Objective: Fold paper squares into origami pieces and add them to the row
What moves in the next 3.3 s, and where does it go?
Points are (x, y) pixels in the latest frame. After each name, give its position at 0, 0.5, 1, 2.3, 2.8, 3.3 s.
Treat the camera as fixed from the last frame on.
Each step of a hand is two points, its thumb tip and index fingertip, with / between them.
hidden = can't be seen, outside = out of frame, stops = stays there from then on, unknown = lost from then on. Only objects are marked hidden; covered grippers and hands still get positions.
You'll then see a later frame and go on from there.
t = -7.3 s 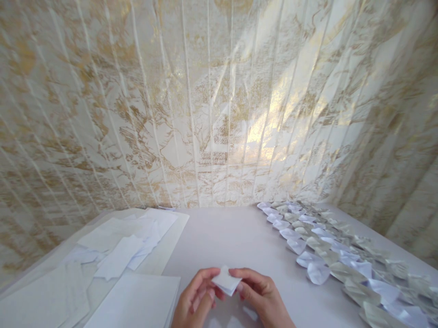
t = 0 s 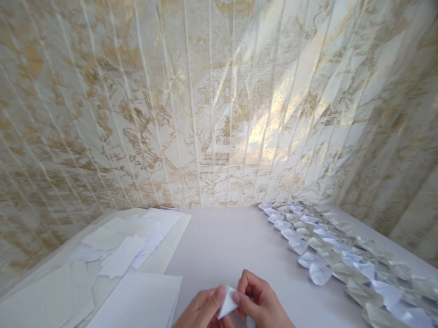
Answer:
small folded white paper: (228, 302) (229, 300) (229, 299) (228, 294) (226, 288) (227, 288)
left hand: (225, 285)/(237, 317) (233, 293)/(234, 315) (233, 296)/(237, 316) (228, 296)/(226, 305) (228, 291)/(232, 293) (227, 293)/(230, 285)
right hand: (232, 293)/(241, 301) (232, 291)/(241, 299) (232, 293)/(237, 292) (234, 289)/(227, 286) (234, 283)/(228, 287) (234, 292)/(227, 287)

